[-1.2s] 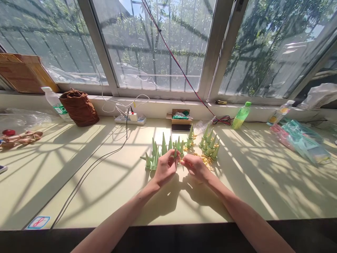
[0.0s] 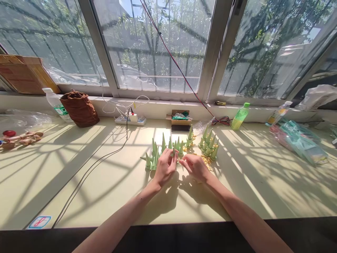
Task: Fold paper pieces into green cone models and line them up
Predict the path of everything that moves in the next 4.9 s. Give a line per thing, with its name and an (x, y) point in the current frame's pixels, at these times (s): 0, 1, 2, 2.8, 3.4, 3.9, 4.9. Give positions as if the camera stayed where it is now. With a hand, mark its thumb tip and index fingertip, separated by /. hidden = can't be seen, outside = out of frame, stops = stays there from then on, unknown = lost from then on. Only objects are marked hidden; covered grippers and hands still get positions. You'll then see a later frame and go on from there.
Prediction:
green paper cone: (177, 160) (199, 148) (199, 142) hidden hidden hidden hidden
green paper cone: (182, 148) (182, 148) (182, 148) (183, 148) (184, 148) (188, 154) (188, 154)
left hand: (178, 155)/(179, 156) (184, 170)/(188, 168) (184, 182)/(186, 186) (184, 153)/(187, 147) (185, 152)/(186, 151) (187, 159)/(189, 156) (188, 159)/(189, 160)
right hand: (181, 162)/(184, 165) (196, 147)/(195, 148) (197, 144)/(195, 142) (198, 155)/(193, 151) (196, 158)/(190, 156) (193, 158)/(189, 158) (196, 154)/(191, 153)

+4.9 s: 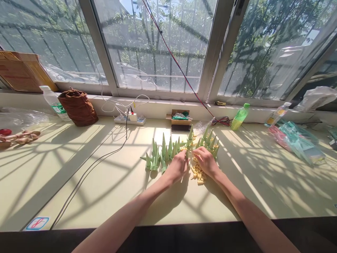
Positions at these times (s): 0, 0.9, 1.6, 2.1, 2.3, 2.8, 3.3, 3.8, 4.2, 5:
left hand: (188, 159)/(189, 160) (191, 153)/(187, 158) (190, 153)/(184, 159) (190, 153)/(184, 159) (191, 154)/(184, 160) (189, 152)/(183, 158) (188, 151)/(184, 155) (191, 158)/(190, 156) (192, 166)/(195, 156) (192, 154)/(190, 155)
right hand: (196, 155)/(191, 154) (199, 154)/(194, 153) (196, 157)/(193, 156) (195, 158)/(192, 157) (195, 159)/(192, 156) (193, 160)/(191, 157) (193, 161)/(190, 157) (195, 157)/(194, 160) (196, 155)/(197, 163) (198, 156)/(197, 159)

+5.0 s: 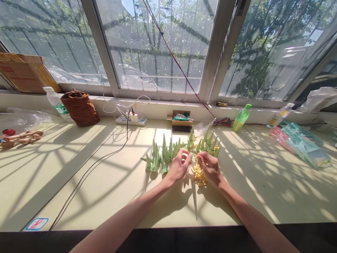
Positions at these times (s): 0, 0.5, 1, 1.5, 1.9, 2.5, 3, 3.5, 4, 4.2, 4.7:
left hand: (193, 155)/(191, 156) (194, 163)/(192, 153) (190, 161)/(191, 152) (191, 160)/(193, 154) (193, 160)/(190, 151) (191, 153)/(189, 155) (195, 161)/(193, 156) (195, 160)/(193, 156) (194, 164)/(195, 160) (193, 163)/(195, 157) (194, 155)/(192, 156)

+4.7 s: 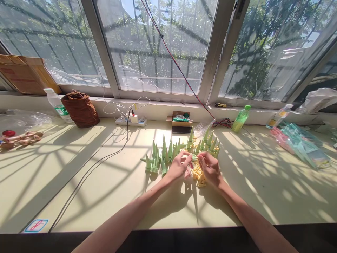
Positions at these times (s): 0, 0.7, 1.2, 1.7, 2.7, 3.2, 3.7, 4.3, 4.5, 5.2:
left hand: (193, 156)/(192, 157) (195, 165)/(195, 157) (193, 166)/(196, 157) (194, 166)/(197, 157) (193, 158)/(193, 154) (195, 167)/(196, 156) (192, 160)/(191, 152) (193, 156)/(192, 158) (195, 160)/(192, 157) (194, 165)/(194, 156)

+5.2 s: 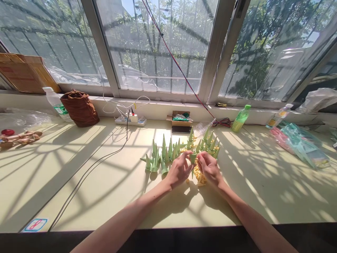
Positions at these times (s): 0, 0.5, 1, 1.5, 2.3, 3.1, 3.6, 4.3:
left hand: (194, 165)/(194, 156) (193, 163)/(192, 155) (193, 163)/(192, 151) (189, 153)/(189, 153) (195, 165)/(194, 152) (191, 154)/(191, 171) (196, 161)/(192, 167) (189, 152)/(191, 165)

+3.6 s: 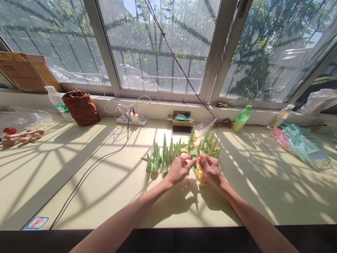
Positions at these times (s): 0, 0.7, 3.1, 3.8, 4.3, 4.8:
green paper cone: (195, 161) (195, 157) (193, 160) (196, 159) (194, 153) (193, 156)
left hand: (198, 161)/(193, 167) (190, 152)/(192, 165) (190, 153)/(193, 171) (199, 166)/(199, 162) (196, 160)/(197, 154) (195, 157)/(197, 156)
right hand: (201, 157)/(203, 167) (201, 157)/(200, 163) (198, 159)/(198, 165) (200, 157)/(205, 167) (199, 156)/(199, 159) (196, 161)/(199, 163)

